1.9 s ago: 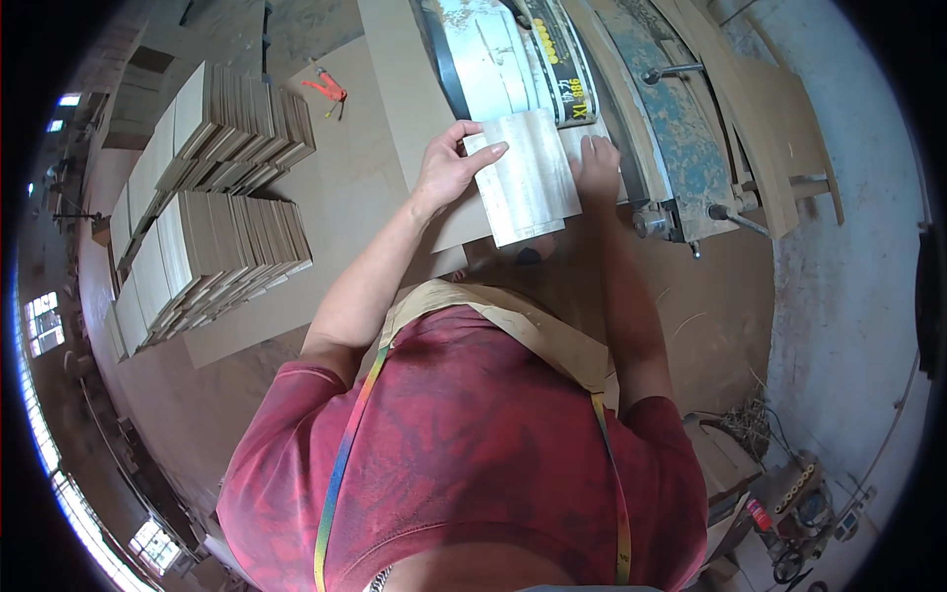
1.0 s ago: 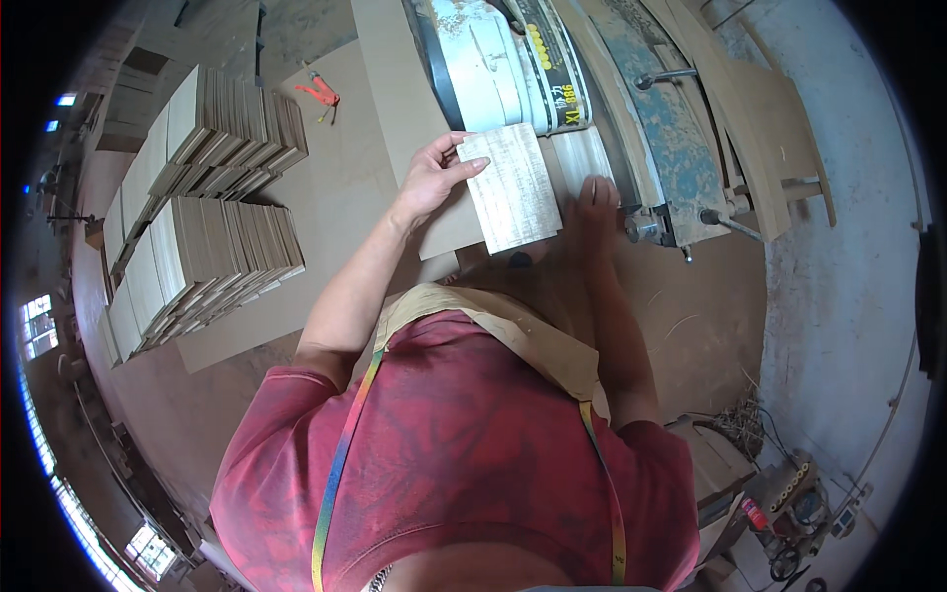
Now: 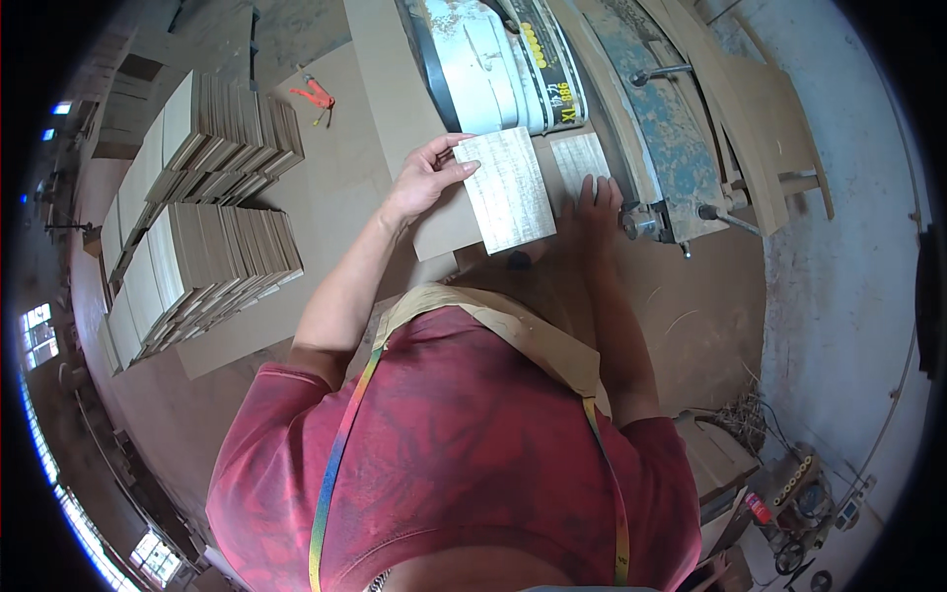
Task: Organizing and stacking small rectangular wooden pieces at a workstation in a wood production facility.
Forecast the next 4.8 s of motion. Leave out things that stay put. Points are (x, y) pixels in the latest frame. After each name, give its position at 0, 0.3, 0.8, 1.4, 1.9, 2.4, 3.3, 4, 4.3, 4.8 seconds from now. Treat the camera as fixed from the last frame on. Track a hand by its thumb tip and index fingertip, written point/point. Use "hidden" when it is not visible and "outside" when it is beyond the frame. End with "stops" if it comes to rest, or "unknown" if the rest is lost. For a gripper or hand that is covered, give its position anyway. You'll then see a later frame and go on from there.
thin wooden piece: hidden hidden (589, 195) (572, 145) hidden hidden hidden hidden hidden hidden
thin wooden piece: hidden hidden hidden hidden (582, 195) (569, 145) hidden hidden hidden hidden
thin wooden piece: hidden hidden hidden hidden hidden hidden hidden (543, 181) (597, 179) (572, 145)
left hand: (476, 166)/(479, 143) (487, 159)/(478, 148) (484, 157)/(480, 142) (489, 155)/(481, 142) (486, 164)/(480, 147) (489, 170)/(483, 149) (477, 177)/(479, 145) (471, 153)/(475, 140) (489, 173)/(488, 148) (494, 158)/(480, 147)
right hand: (567, 194)/(585, 174) (563, 154)/(579, 134) (576, 233)/(601, 201) (552, 171)/(576, 139) (567, 233)/(597, 195) (561, 162)/(579, 142) (560, 169)/(575, 149) (526, 220)/(555, 181) (587, 212)/(610, 184) (558, 152)/(571, 130)

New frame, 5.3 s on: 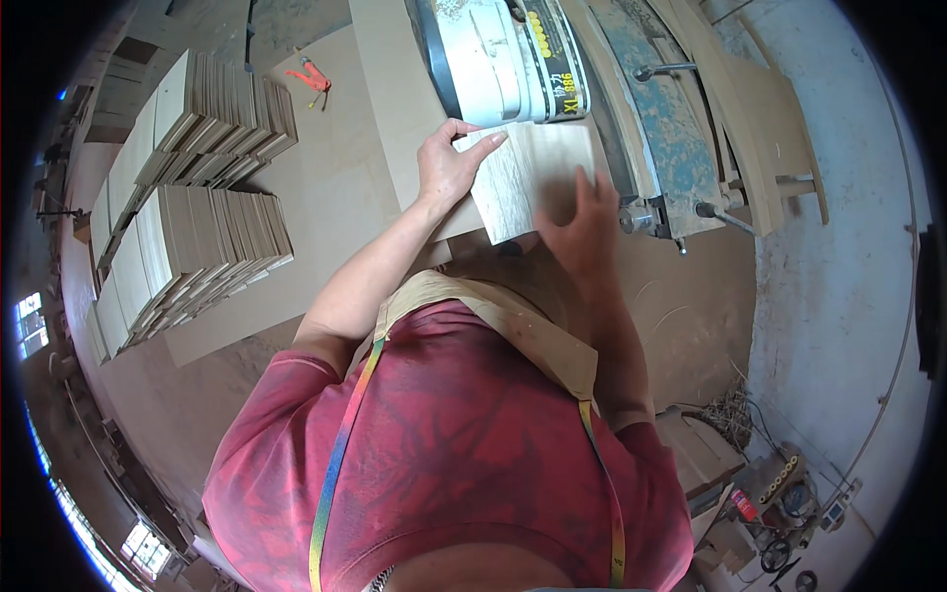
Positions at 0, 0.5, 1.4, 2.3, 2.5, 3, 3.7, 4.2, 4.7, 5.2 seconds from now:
thin wooden piece: (562, 166) (577, 147) hidden hidden hidden hidden hidden hidden hidden hidden
thin wooden piece: hidden hidden hidden (581, 172) (577, 148) hidden hidden hidden hidden hidden
thin wooden piece: hidden hidden hidden hidden hidden (549, 166) (572, 137) hidden hidden hidden
thin wooden piece: hidden hidden hidden hidden hidden hidden hidden (599, 186) (571, 169) (571, 140)
left hand: (497, 143)/(480, 138) (479, 162)/(477, 138) (480, 165)/(477, 148) (480, 166)/(478, 151) (484, 165)/(479, 147) (489, 161)/(477, 141) (492, 166)/(476, 140) (492, 162)/(478, 139) (489, 161)/(477, 136) (483, 175)/(478, 144)
right hand: (545, 209)/(577, 173) (563, 172)/(579, 156) (561, 205)/(583, 176) (566, 210)/(588, 184) (562, 178)/(578, 158) (530, 212)/(559, 176) (564, 140)/(582, 123) (618, 166)/(615, 153) (565, 197)/(571, 171) (561, 165)/(572, 144)

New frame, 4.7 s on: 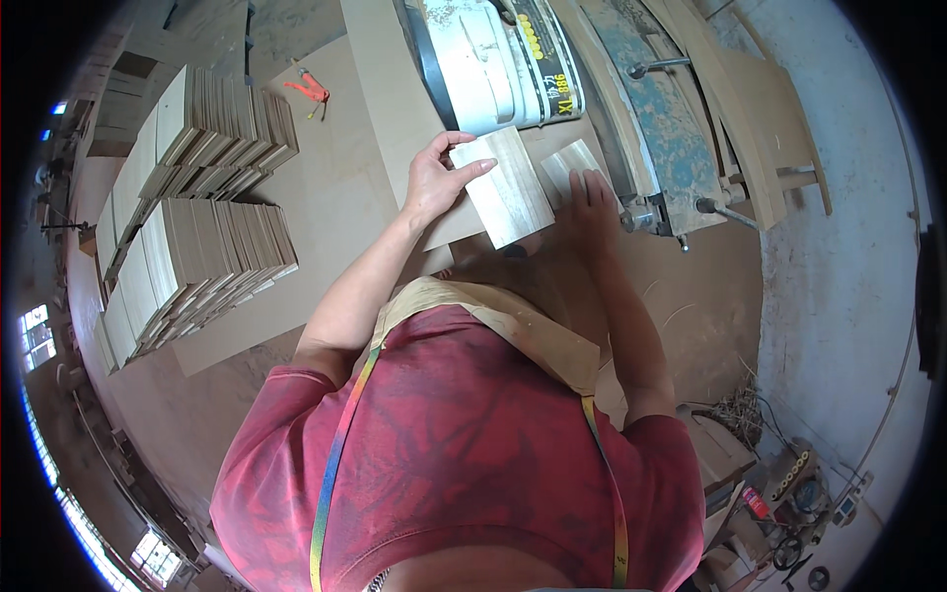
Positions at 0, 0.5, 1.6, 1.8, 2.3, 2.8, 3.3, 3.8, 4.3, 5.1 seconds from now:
small stack of wooden pieces: (505, 186) (508, 183) (501, 188) (510, 187) (503, 185) (508, 184) (505, 186) (514, 182) (524, 180) (508, 184)
thin wooden piece: (570, 170) (567, 141) hidden hidden hidden hidden hidden hidden hidden hidden
thin wooden piece: hidden hidden hidden hidden (557, 177) (575, 144) hidden hidden hidden hidden
thin wooden piece: hidden hidden hidden hidden hidden hidden (530, 172) (584, 160) (561, 143) hidden
left hand: (487, 165)/(474, 141) (481, 179)/(475, 149) (477, 183)/(469, 143) (497, 172)/(473, 146) (493, 161)/(472, 147) (478, 179)/(479, 156) (497, 164)/(484, 145) (488, 188)/(482, 144) (508, 176)/(492, 140) (477, 189)/(473, 149)
right hand: (564, 199)/(569, 172) (559, 166)/(569, 145) (562, 174)/(575, 159) (562, 140)/(576, 124) (546, 219)/(568, 182) (565, 174)/(577, 158) (517, 215)/(544, 175) (577, 193)/(596, 170) (568, 176)/(578, 157) (570, 215)/(590, 189)

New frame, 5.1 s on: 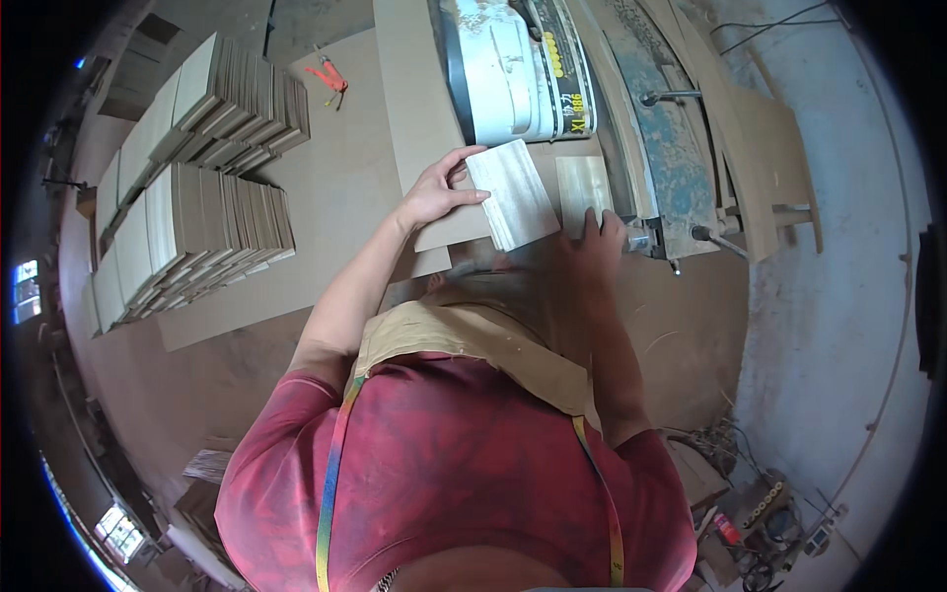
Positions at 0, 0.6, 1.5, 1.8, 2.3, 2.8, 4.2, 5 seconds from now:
thin wooden piece: (583, 189) (577, 148) hidden hidden hidden hidden hidden hidden
thin wooden piece: hidden hidden (584, 184) (584, 186) (575, 157) hidden hidden hidden
thin wooden piece: hidden hidden hidden hidden hidden hidden (520, 191) (578, 161)
left hand: (484, 195)/(484, 156) (495, 190)/(487, 156) (500, 183)/(489, 153) (495, 186)/(488, 155) (496, 183)/(487, 156) (488, 193)/(478, 201) (498, 181)/(492, 156) (493, 169)/(489, 159)
right hand: (569, 230)/(591, 207) (523, 216)/(545, 188) (574, 218)/(593, 201) (572, 226)/(592, 204) (567, 170)/(585, 152) (514, 201)/(525, 194) (512, 234)/(537, 207) (544, 185)/(561, 164)

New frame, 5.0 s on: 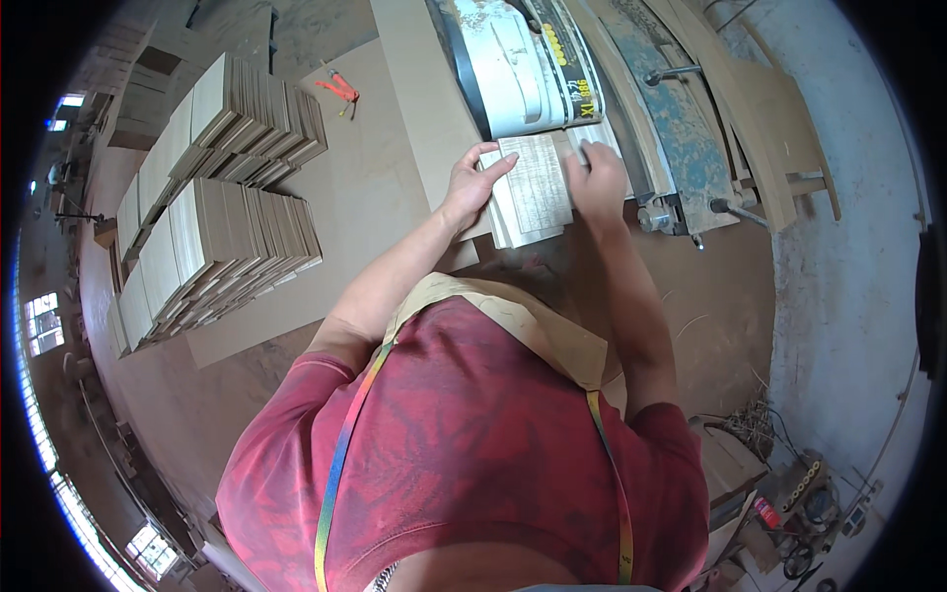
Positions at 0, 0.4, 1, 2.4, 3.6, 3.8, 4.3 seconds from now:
small stack of wooden pieces: (527, 189) (517, 194) (521, 195) (523, 194) (516, 200) (518, 199) (509, 198)
thin wooden piece: hidden (527, 183) (584, 175) hidden hidden hidden hidden
thin wooden piece: hidden hidden hidden hidden (593, 180) (598, 155) (588, 131)
right hand: (561, 172)/(575, 150) (525, 216)/(543, 190) (567, 212)/(582, 191) (565, 154)/(581, 135) (570, 208)/(594, 186) (582, 186)/(602, 167) (546, 217)/(570, 190)

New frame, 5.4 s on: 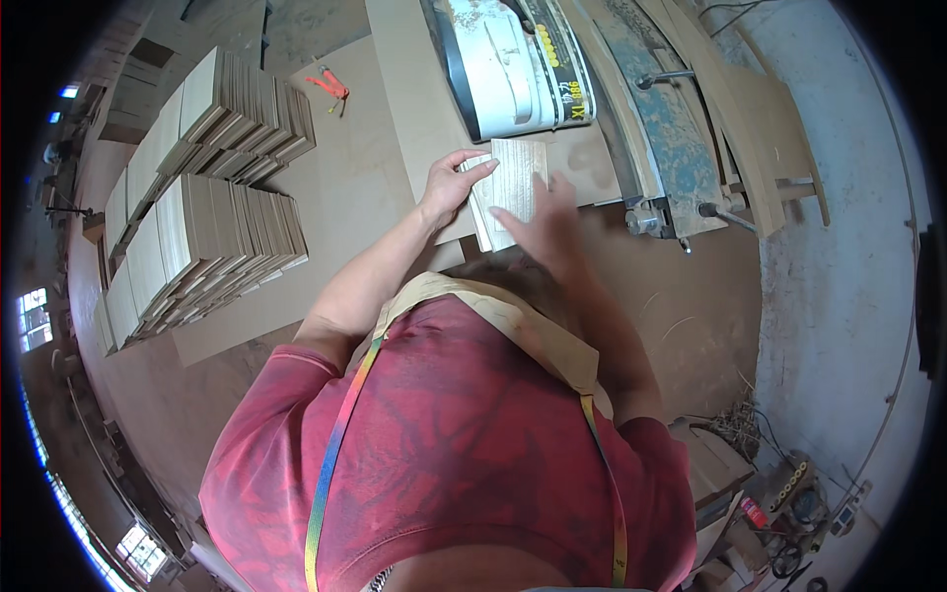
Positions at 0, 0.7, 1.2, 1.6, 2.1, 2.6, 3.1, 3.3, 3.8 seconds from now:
thin wooden piece: (518, 181) (582, 145) hidden hidden hidden hidden hidden hidden hidden
thin wooden piece: hidden hidden hidden (517, 182) (580, 147) hidden hidden hidden hidden
thin wooden piece: hidden hidden hidden hidden hidden (588, 180) (580, 137) hidden hidden
thin wooden piece: hidden hidden hidden hidden hidden hidden hidden (517, 178) (582, 146)
right hand: (516, 210)/(541, 182) (531, 162)/(548, 137) (567, 172)/(584, 151) (506, 216)/(532, 184) (557, 160)/(579, 140) (566, 212)/(592, 187) (508, 199)/(530, 173) (508, 210)/(531, 180) (561, 155)/(579, 135)

